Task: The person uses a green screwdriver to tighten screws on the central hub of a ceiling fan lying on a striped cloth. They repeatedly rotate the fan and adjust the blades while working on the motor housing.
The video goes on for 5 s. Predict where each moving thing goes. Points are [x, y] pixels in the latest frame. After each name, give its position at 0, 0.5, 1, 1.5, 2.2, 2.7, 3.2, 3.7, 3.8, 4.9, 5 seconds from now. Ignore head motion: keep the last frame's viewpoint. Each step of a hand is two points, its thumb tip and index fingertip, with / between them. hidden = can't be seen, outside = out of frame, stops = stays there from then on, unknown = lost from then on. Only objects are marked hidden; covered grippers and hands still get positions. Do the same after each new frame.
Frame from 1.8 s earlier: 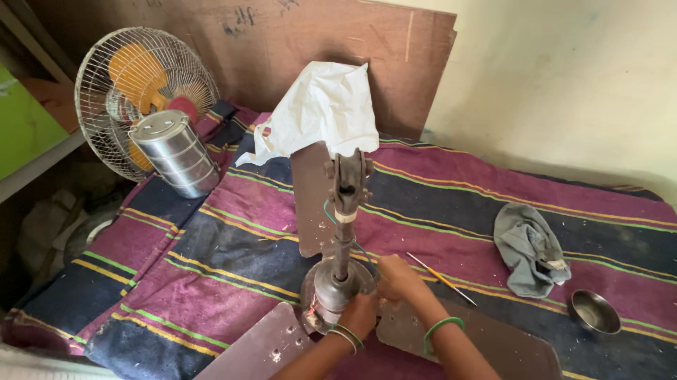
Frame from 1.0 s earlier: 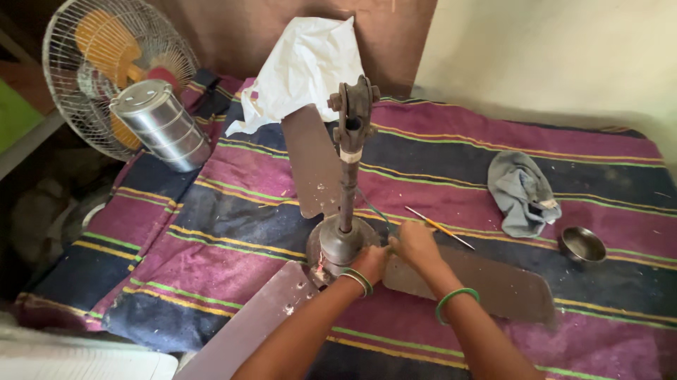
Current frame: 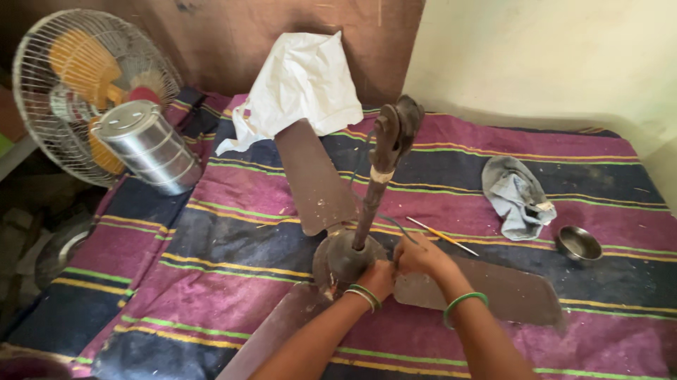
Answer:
left hand: [394, 274]/[394, 275] [398, 272]/[404, 272] [395, 267]/[401, 258] [392, 266]/[395, 266] [392, 270]/[397, 260] [394, 272]/[397, 272] [393, 272]/[394, 270] [387, 274]/[396, 266] [387, 273]/[402, 261] [390, 274]/[391, 271] [390, 275]/[394, 273]
right hand: [402, 268]/[398, 262] [402, 249]/[407, 251] [394, 261]/[401, 256] [398, 250]/[401, 251] [399, 247]/[404, 246] [398, 263]/[400, 260] [400, 259]/[406, 254] [401, 255]/[406, 250] [402, 249]/[407, 246] [392, 245]/[396, 246] [391, 250]/[398, 250]

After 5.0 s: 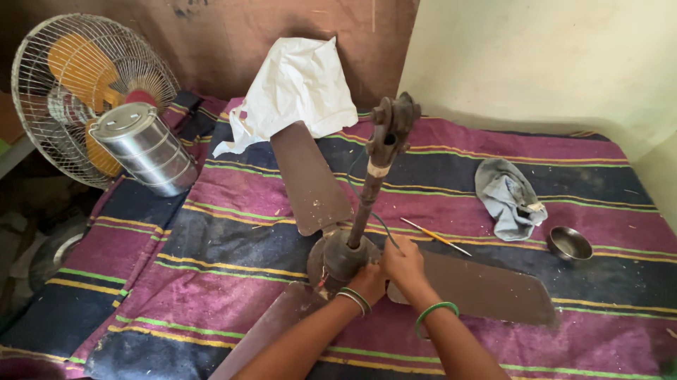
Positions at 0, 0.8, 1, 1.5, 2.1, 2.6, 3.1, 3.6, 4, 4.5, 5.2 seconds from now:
left hand: [385, 276]/[389, 275] [391, 267]/[388, 271] [390, 267]/[387, 271] [392, 269]/[386, 277] [389, 277]/[389, 275] [385, 279]/[373, 260] [394, 277]/[389, 278] [394, 279]/[393, 276] [395, 277]/[388, 273] [390, 281]/[392, 276] [386, 280]/[392, 278]
right hand: [386, 252]/[392, 251] [476, 292]/[478, 297] [477, 288]/[471, 283] [479, 324]/[481, 322] [417, 276]/[421, 263] [373, 258]/[386, 261] [396, 254]/[399, 251] [398, 250]/[402, 248] [388, 231]/[392, 248] [395, 239]/[390, 254] [396, 241]/[393, 266]

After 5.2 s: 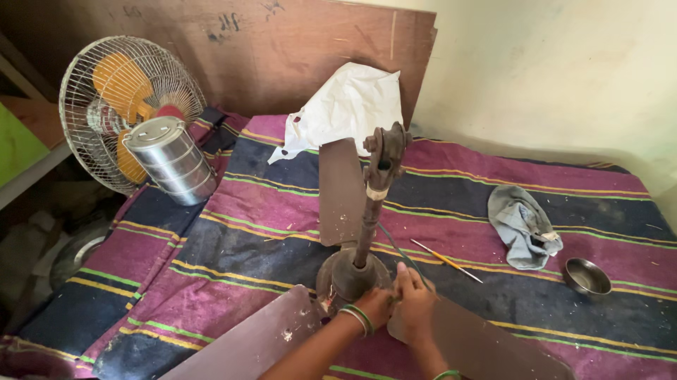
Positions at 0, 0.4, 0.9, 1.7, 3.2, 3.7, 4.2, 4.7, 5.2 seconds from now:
green-handled screwdriver: hidden hidden hidden [406, 274] [402, 293] stops
left hand: [390, 305]/[396, 303] [389, 306]/[390, 298] [390, 314]/[391, 312] [402, 293]/[404, 287] [389, 322]/[388, 299] [386, 320]/[390, 300] [390, 305]/[393, 307] [394, 310]/[395, 310] [391, 301]/[390, 293]
right hand: [400, 266]/[396, 291] [380, 264]/[393, 289] [399, 270]/[393, 296] [401, 278]/[403, 270] [398, 290]/[404, 281] [398, 293]/[400, 285] [395, 303]/[400, 294] [398, 300]/[406, 286] [385, 285]/[395, 287]

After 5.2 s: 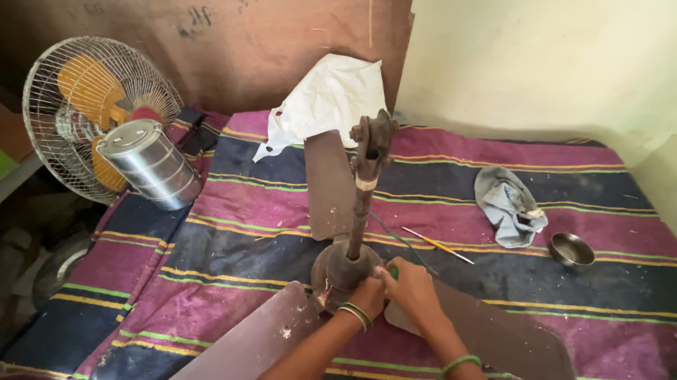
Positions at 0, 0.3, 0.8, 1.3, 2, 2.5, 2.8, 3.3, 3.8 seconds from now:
right hand: [379, 270]/[389, 271] [377, 267]/[384, 268] [383, 251]/[388, 258] [389, 257]/[399, 269] [390, 239]/[392, 265] [406, 254]/[394, 275] [394, 253]/[391, 278] [392, 242]/[386, 258] [406, 250]/[396, 272]

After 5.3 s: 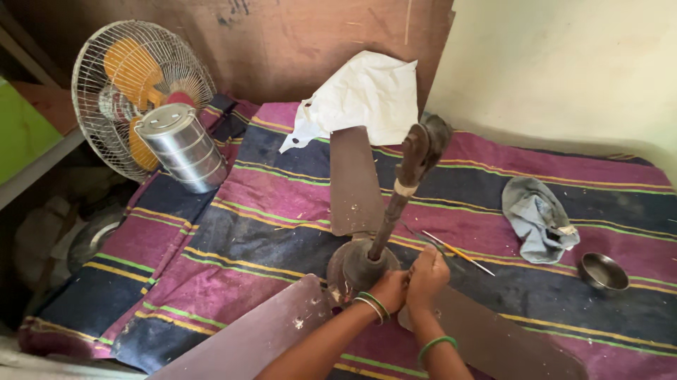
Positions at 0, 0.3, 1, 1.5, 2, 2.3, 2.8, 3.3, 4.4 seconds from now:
green-handled screwdriver: hidden [414, 276] [432, 271] [429, 276] [456, 276] [456, 278] [454, 285] [457, 290] [443, 282]
left hand: [413, 285]/[416, 282] [402, 294]/[400, 289] [398, 303]/[396, 283] [387, 299]/[393, 291] [421, 334]/[418, 306] [424, 335]/[422, 304] [424, 331]/[416, 300] [425, 339]/[420, 307] [380, 268]/[358, 237]
right hand: [430, 246]/[418, 264] [403, 263]/[415, 267] [427, 263]/[438, 259] [428, 273]/[433, 264] [455, 275]/[461, 265] [454, 276]/[460, 265] [450, 281]/[456, 271] [454, 287]/[459, 276] [454, 271]/[454, 270]

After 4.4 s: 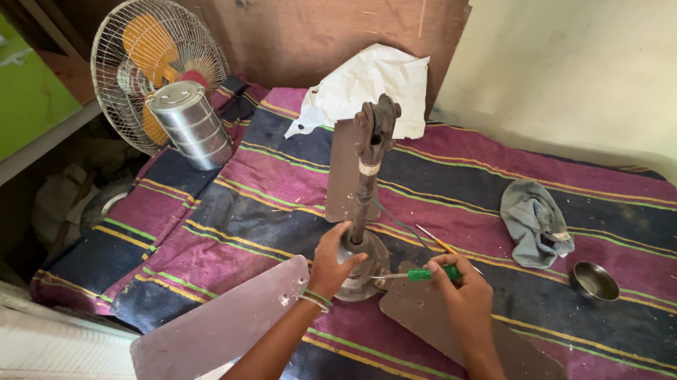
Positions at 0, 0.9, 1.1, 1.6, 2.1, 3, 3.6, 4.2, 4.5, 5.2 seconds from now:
brown ceiling fan: [355, 256] [341, 260] [344, 258] [344, 258] [349, 257] [354, 258] [348, 261] [347, 260] [347, 264] [351, 265]
green-handled screwdriver: [421, 274] [417, 275] [420, 276] [427, 268] [453, 250] [451, 263] [441, 262] [441, 266] [447, 274] [446, 278]
left hand: [364, 255]/[345, 223] [386, 200]/[379, 183] [380, 198]/[386, 182] [374, 186]/[374, 164] [393, 165]/[372, 128] [389, 152]/[380, 130] [397, 172]/[379, 162] [381, 215]/[375, 201] [371, 216]/[371, 200] [368, 221]/[358, 215]
right hand: [433, 264]/[434, 264] [437, 266]/[438, 264] [439, 266]/[438, 264] [452, 260]/[448, 258] [487, 244]/[483, 242] [486, 258]/[481, 253] [479, 255]/[476, 250] [479, 261]/[477, 257] [482, 266]/[486, 256] [479, 270]/[481, 260]

